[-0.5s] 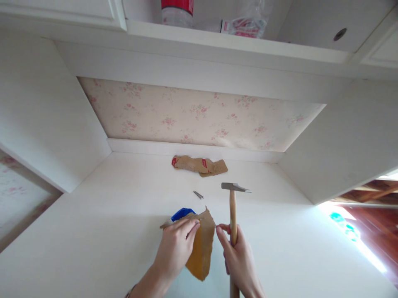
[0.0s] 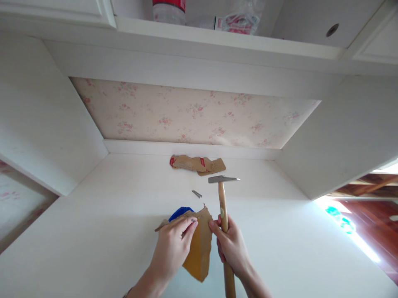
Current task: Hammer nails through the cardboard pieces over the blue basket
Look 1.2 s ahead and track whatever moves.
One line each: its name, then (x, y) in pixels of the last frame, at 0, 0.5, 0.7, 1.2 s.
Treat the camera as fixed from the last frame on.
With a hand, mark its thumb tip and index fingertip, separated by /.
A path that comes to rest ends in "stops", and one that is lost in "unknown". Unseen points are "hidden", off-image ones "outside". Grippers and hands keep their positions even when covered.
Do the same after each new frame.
wooden-handled hammer: (225, 223) (232, 224) (233, 225) (229, 230)
torn cardboard piece with yellow tape: (198, 243) (203, 237) (203, 236) (201, 241)
blue plastic basket: (181, 214) (187, 207) stops
left hand: (195, 222)/(200, 224) (198, 215)/(202, 215) (198, 215)/(201, 214) (200, 222)/(205, 222)
right hand: (212, 219)/(219, 227) (219, 215)/(226, 225) (221, 216)/(226, 226) (217, 222)/(223, 232)

